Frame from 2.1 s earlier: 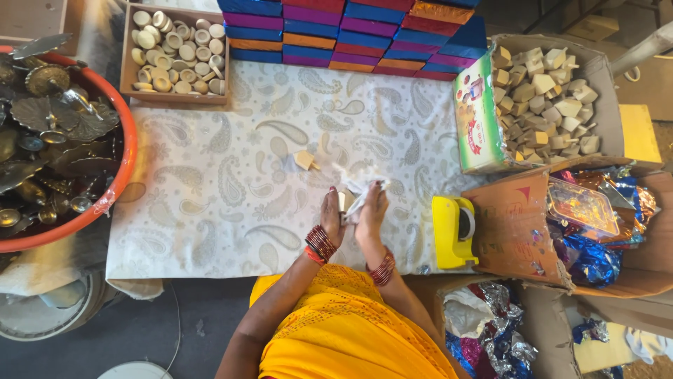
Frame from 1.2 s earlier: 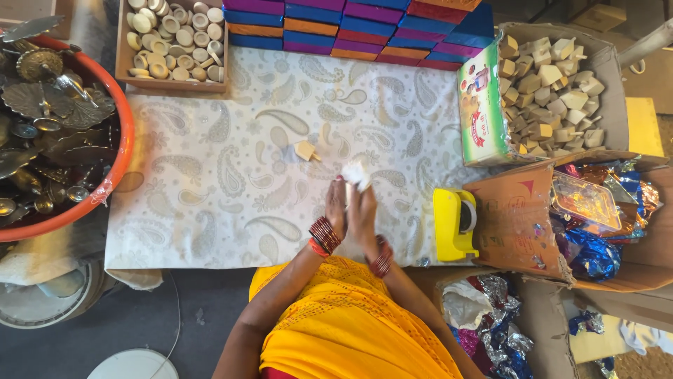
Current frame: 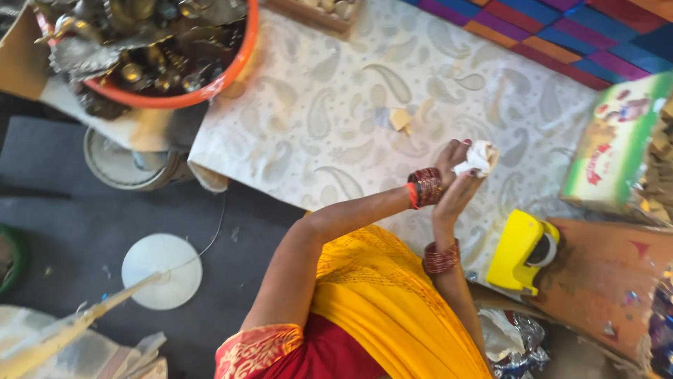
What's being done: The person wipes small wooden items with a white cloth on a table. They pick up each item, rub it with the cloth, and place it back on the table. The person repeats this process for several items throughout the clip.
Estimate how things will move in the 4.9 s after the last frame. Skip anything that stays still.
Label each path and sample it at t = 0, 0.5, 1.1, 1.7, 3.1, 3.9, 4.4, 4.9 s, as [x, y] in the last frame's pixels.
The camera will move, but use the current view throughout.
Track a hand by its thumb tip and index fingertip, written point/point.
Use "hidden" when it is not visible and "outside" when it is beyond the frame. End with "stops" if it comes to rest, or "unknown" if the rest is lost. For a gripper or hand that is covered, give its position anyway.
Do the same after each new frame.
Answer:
white cloth: [478, 159] [475, 152] [498, 158] [508, 164] hidden [471, 127] [448, 69] [458, 91]
left hand: [470, 153]/[471, 148] [473, 154]/[471, 145] [490, 171]/[493, 156] [511, 152]/[508, 152] [438, 182]/[451, 180] [483, 111]/[486, 107] [434, 43]/[445, 51] [446, 65]/[462, 68]
right hand: [469, 173]/[483, 159] [472, 162]/[478, 147] [497, 160]/[493, 156] [525, 159]/[513, 143] [314, 292]/[267, 265] [457, 277]/[451, 234] unknown

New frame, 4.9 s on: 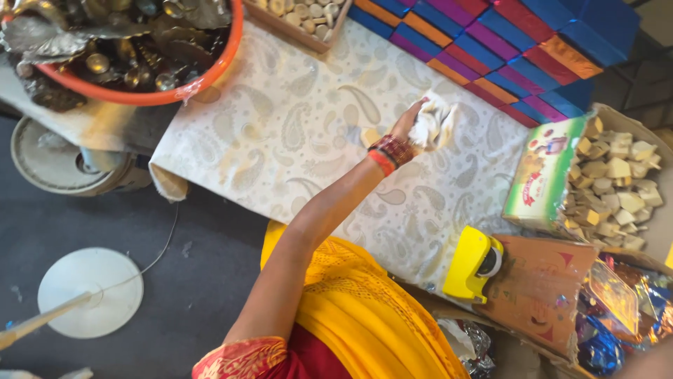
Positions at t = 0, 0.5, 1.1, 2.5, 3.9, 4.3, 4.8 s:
white cloth: [433, 121] [422, 122] [437, 130] [420, 145] [416, 180] [406, 183] [402, 183]
left hand: [424, 97]/[436, 101] [424, 124]/[426, 132] [405, 137]/[416, 129] [413, 166]/[419, 166] [402, 160]/[406, 166] [391, 156]/[401, 160] [391, 162]/[397, 163]
right hand: [576, 220]/[603, 163] [429, 151]/[448, 124] [439, 146]/[459, 126] [430, 168]/[428, 158] [416, 187]/[422, 165] [406, 191]/[419, 168] [400, 194]/[416, 168]

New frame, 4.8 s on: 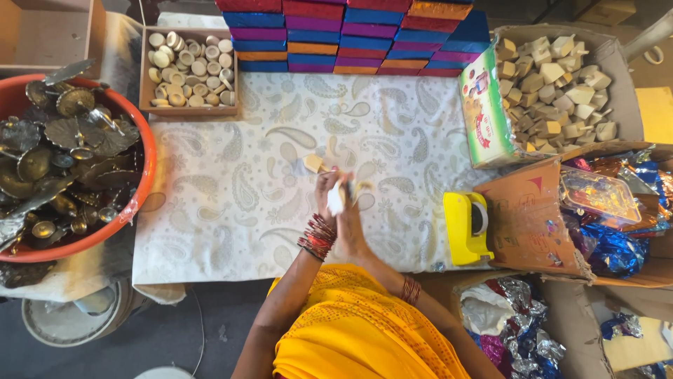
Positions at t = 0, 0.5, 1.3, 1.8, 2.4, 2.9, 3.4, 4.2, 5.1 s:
white cloth: [339, 197] [346, 189] [355, 179] [367, 173] [357, 188] [345, 186] stops
left hand: [330, 179]/[338, 176] [334, 176]/[345, 170] [338, 174]/[335, 177] [349, 178]/[340, 176] [335, 175]/[328, 174] [335, 180]/[325, 173] [333, 180]/[335, 177] [349, 184]/[337, 175] [326, 175]/[332, 173]
right hand: [340, 208]/[346, 177] [347, 199]/[351, 169] [356, 188]/[349, 175] [365, 186]/[356, 184] [358, 196]/[353, 187] [359, 201]/[357, 181] [355, 205]/[347, 182] [358, 185]/[350, 176] [341, 217]/[346, 188]

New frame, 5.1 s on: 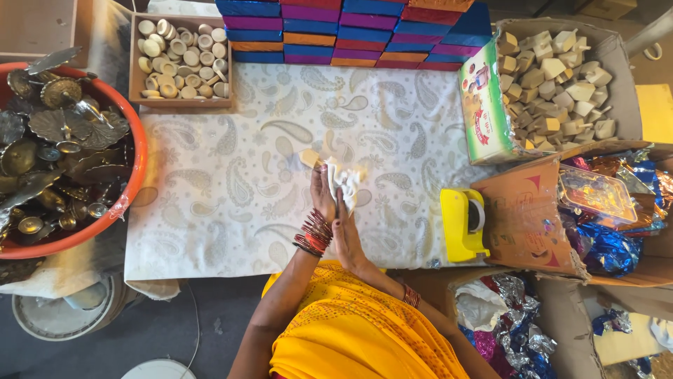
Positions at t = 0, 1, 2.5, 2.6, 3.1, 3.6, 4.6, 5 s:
white cloth: [343, 183] [346, 188] [347, 181] [356, 163] [349, 167] [352, 159] [357, 164] [358, 175]
left hand: [325, 172]/[331, 170] [325, 173]/[327, 166] [330, 170]/[339, 173] [340, 173]/[349, 176] [336, 171]/[342, 169] [340, 175]/[348, 172] [348, 175]/[344, 171] [333, 174]/[338, 171]
right hand: [340, 216]/[346, 186] [340, 215]/[345, 183] [348, 199]/[353, 172] [364, 180]/[366, 159] [358, 186]/[357, 162] [360, 180]/[362, 155] [366, 186]/[371, 162] [369, 181]/[379, 161]

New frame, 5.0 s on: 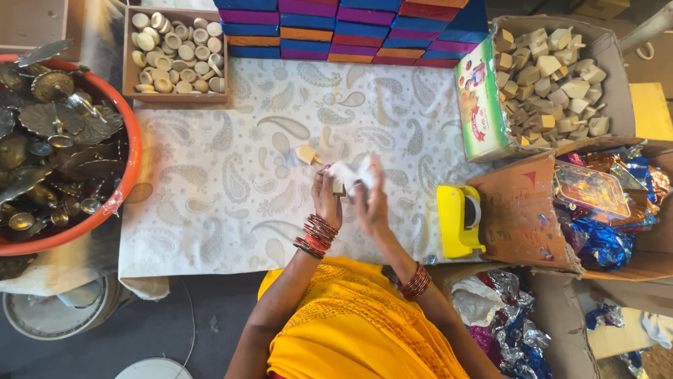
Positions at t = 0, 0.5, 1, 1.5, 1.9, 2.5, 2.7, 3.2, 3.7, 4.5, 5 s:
white cloth: [354, 174] [334, 192] [330, 196] [330, 197] [344, 183] [331, 190] [344, 172] [358, 168] [380, 174] [340, 189] [342, 188]
small wooden spinning top: [339, 186] [339, 185] [340, 183] [339, 186] [342, 189] [346, 193] [347, 194] [352, 194] [358, 198] hidden hidden
left hand: [330, 173]/[334, 169] [336, 181]/[344, 171] [337, 192]/[345, 182] [334, 189]/[338, 180] [334, 184]/[347, 181] [310, 177]/[341, 187] [322, 176]/[346, 182] [343, 180]/[349, 181] [347, 183]/[356, 183] [333, 184]/[347, 179] [333, 180]/[341, 176]
right hand: [365, 180]/[375, 160] [345, 197]/[343, 185] [347, 200]/[343, 193] [345, 202]/[341, 195] [359, 186]/[354, 176] [342, 199]/[337, 197] [355, 176]/[349, 175] [368, 176]/[363, 173] [394, 158]/[388, 159] [351, 192]/[353, 176] [355, 191]/[349, 179]

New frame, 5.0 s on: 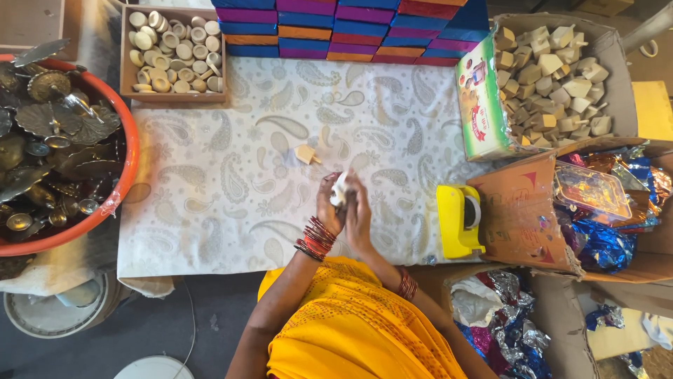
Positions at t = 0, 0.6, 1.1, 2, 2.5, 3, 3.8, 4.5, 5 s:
white cloth: [341, 187] [335, 197] [347, 187] [361, 171] [357, 174] [347, 174] [341, 187] [352, 177] [346, 176]
small wooden spinning top: hidden [340, 183] [344, 188] [352, 196] [345, 194] [338, 191] [327, 187] [346, 199] hidden
left hand: [332, 180]/[340, 176] [330, 176]/[336, 173] [338, 175]/[340, 176] [341, 179]/[349, 178] [326, 176]/[344, 177] [324, 175]/[340, 174] [313, 175]/[330, 175] [337, 184]/[345, 184] [334, 184]/[339, 183]
right hand: [354, 191]/[348, 178] [351, 201]/[348, 185] [355, 192]/[355, 180] [367, 176]/[364, 167] [364, 177]/[358, 168] [352, 185]/[348, 174] [345, 200]/[349, 182] [355, 186]/[356, 176] [352, 188]/[350, 172]

